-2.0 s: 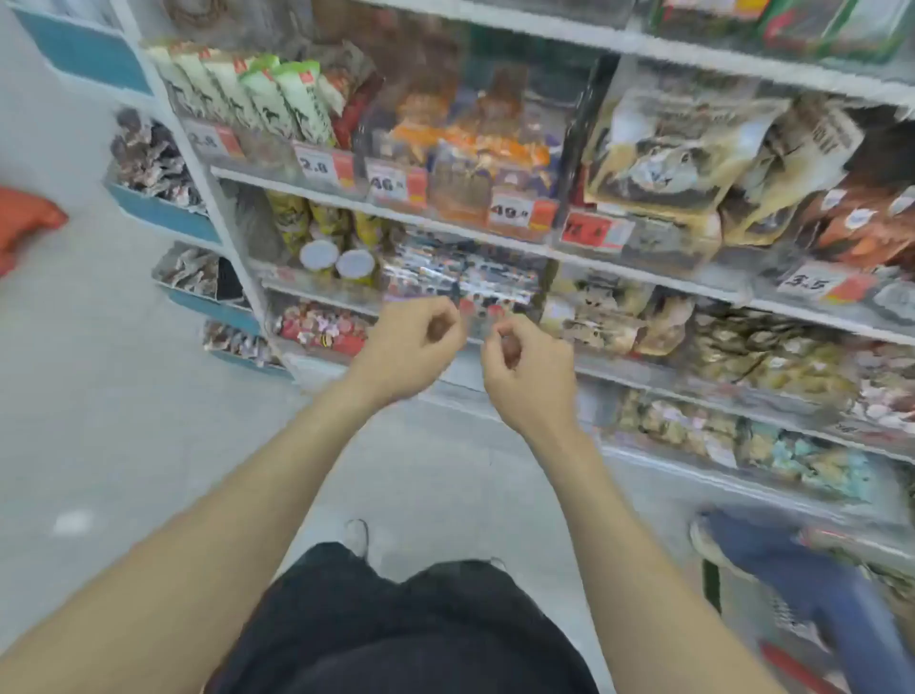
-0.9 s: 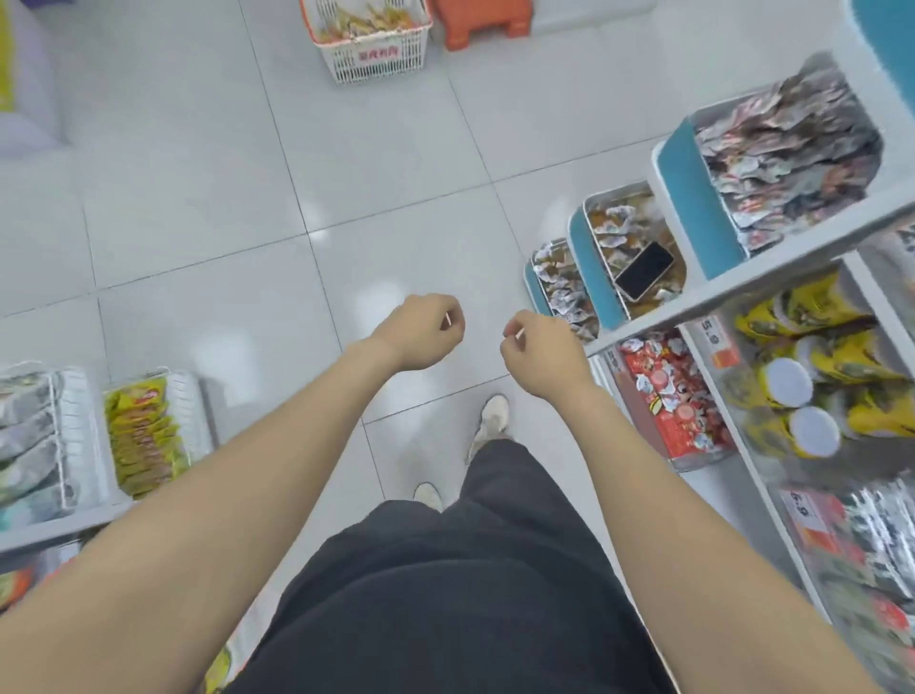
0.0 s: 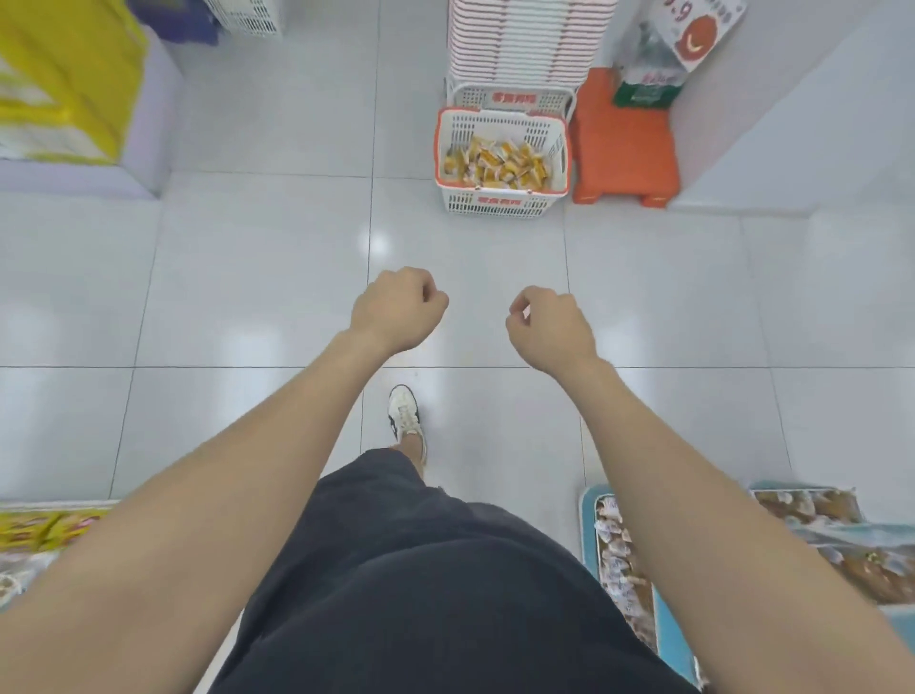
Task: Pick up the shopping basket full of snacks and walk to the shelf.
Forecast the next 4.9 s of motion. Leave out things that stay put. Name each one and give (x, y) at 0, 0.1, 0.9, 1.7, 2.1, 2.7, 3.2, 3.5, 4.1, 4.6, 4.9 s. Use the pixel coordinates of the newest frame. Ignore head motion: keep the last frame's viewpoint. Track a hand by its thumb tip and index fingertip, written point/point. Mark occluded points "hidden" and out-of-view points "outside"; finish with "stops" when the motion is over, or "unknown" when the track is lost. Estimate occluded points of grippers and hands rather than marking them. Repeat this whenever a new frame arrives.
white shopping basket with orange handles: (500, 160) (500, 160) (500, 160) (500, 160) (505, 169) (493, 177) (498, 158) (504, 148) (506, 130) (483, 151) (424, 230)
left hand: (431, 297)/(431, 310) (422, 249)/(420, 263) outside/(442, 14) (450, 49)/(444, 58) (441, 128)/(437, 132) (517, 115)/(514, 122) (513, 120)/(517, 123) (507, 97)/(512, 108) (531, 72)/(533, 89) (515, 105)/(502, 123) (459, 202)/(443, 221)
right hand: (521, 316)/(515, 317) (506, 264)/(503, 267) (502, 48)/(499, 56) (483, 56)/(484, 64) (474, 131)/(476, 136) (549, 162)/(562, 164) (541, 139)/(540, 139) (505, 130)/(499, 135) (518, 103)/(497, 108) (472, 123)/(458, 109) (412, 203)/(411, 174)

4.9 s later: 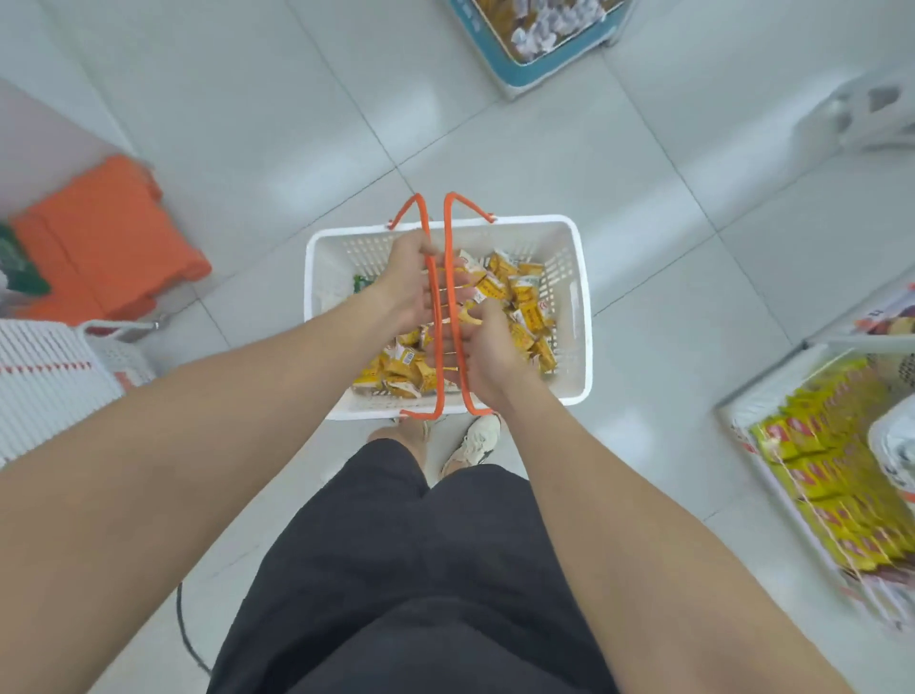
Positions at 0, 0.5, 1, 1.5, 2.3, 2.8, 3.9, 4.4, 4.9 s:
white shopping basket with orange handles: (449, 315) (696, 158) outside outside outside outside outside stops
left hand: (438, 252)/(462, 266) (791, 81)/(794, 89) outside outside outside outside outside outside outside
right hand: (469, 311)/(430, 341) (787, 157)/(722, 164) outside outside outside outside outside outside outside

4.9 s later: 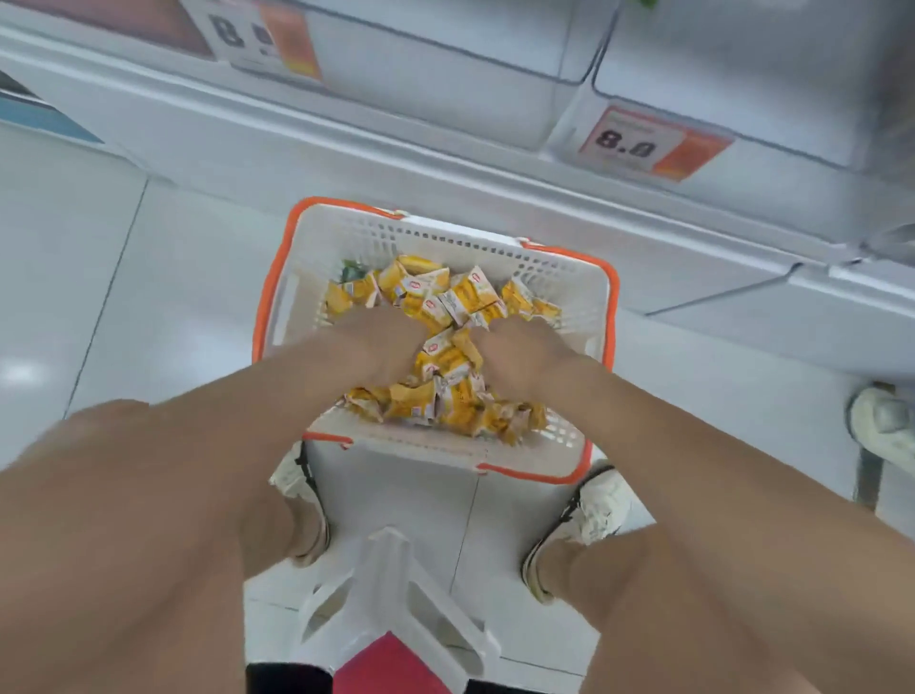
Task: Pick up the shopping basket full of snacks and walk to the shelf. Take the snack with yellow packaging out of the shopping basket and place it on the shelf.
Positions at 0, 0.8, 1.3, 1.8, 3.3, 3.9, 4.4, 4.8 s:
small yellow snack packet: hidden hidden hidden hidden (434, 233) (350, 115) outside outside
left hand: (396, 354)/(401, 363) (401, 374)/(395, 357) (421, 358)/(410, 362) (413, 417)/(423, 388) (410, 225)/(409, 203) outside/(327, 27) outside/(239, 18) outside/(233, 7)
right hand: (496, 365)/(478, 343) (487, 355)/(509, 362) (461, 305)/(460, 277) (432, 339)/(432, 320) (438, 280)/(462, 225) (346, 102)/(348, 109) outside outside

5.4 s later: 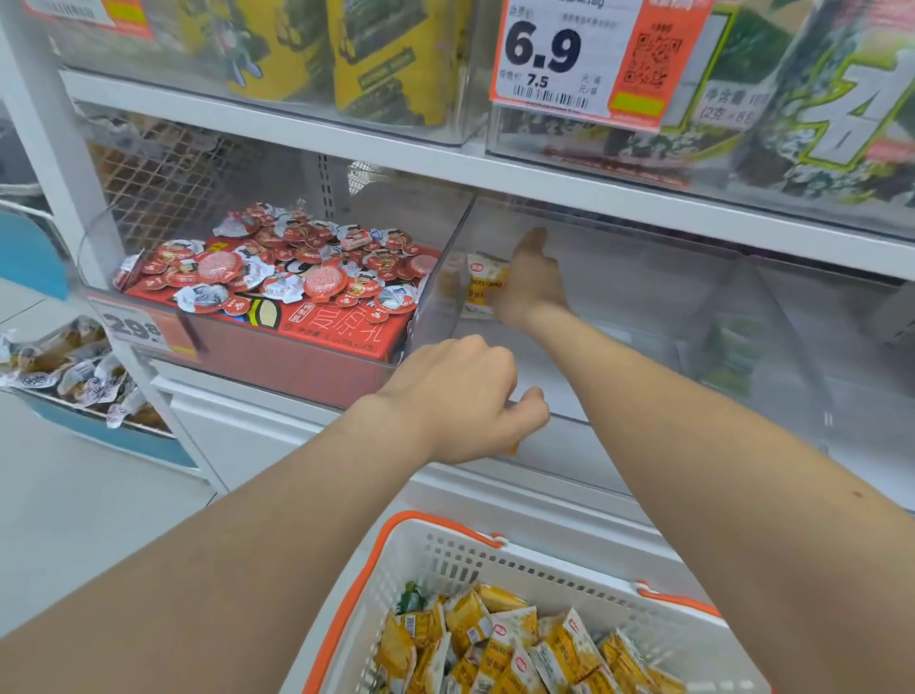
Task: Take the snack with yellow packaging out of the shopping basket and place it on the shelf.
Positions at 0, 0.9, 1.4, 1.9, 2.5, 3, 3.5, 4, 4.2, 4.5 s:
small yellow snack packet: (486, 286) (485, 307) stops
small yellow snack packet: hidden hidden hidden hidden (617, 613) (654, 469) (625, 412) (586, 467) (573, 447) (558, 314)
left hand: (536, 384)/(472, 403) (540, 675)/(513, 668) outside (515, 686)/outside outside/(594, 587) (684, 542)/(655, 491) (583, 416)/(569, 392) (579, 393)/(565, 422) (580, 351)/(556, 390) (454, 352)/(456, 321)
right hand: (501, 292)/(532, 245) (617, 604)/(616, 606) outside outside (638, 571)/(623, 591) (672, 458)/(656, 481) (645, 432)/(646, 390) (593, 467)/(586, 453) (581, 435)/(570, 422) (557, 309)/(563, 313)

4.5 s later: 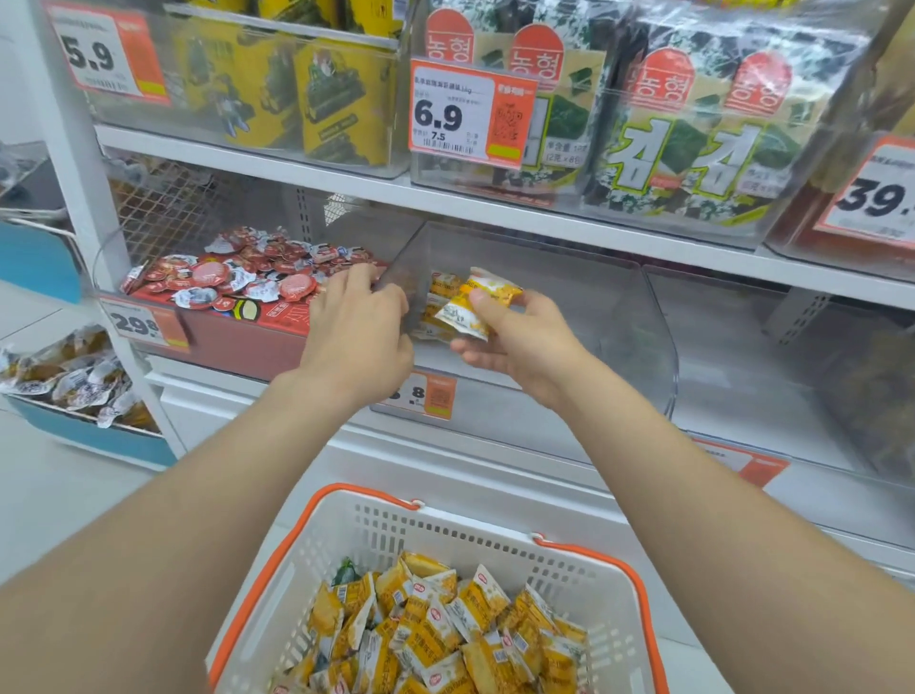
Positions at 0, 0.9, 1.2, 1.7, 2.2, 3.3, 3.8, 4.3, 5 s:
small yellow snack packet: (476, 303) (432, 311) (433, 316) (439, 295) (442, 293) (440, 302) stops
left hand: (396, 333)/(400, 311) (382, 318)/(393, 328) (383, 318)/(395, 329) (382, 319)/(394, 332) (388, 323)/(396, 329) (443, 667)/(426, 653) unknown
right hand: (474, 298)/(483, 304) (421, 322)/(445, 308) (426, 328)/(445, 305) (436, 304)/(451, 295) (434, 316)/(449, 308) (531, 649)/(541, 661) outside (430, 656)/(414, 640) (507, 419)/(507, 382)

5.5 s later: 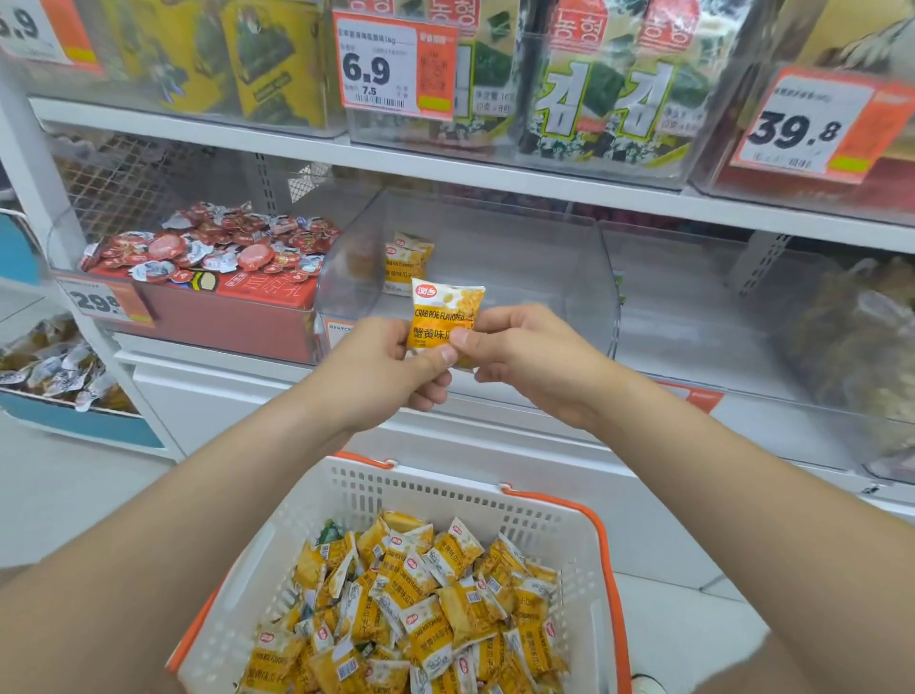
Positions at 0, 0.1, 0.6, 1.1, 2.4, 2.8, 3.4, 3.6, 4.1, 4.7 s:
small yellow snack packet: (443, 321) (443, 306) (408, 301) (399, 273) stops
small yellow snack packet: hidden hidden hidden hidden hidden hidden (414, 597) (453, 498) (465, 405) (463, 326)
left hand: (449, 348)/(454, 358) (450, 335)/(439, 343) (394, 313)/(367, 338) (403, 312)/(373, 338) (396, 591)/(389, 599) unknown
right hand: (454, 339)/(446, 349) (454, 324)/(446, 337) (417, 316)/(432, 306) (395, 288)/(425, 269) (506, 584)/(514, 585) unknown

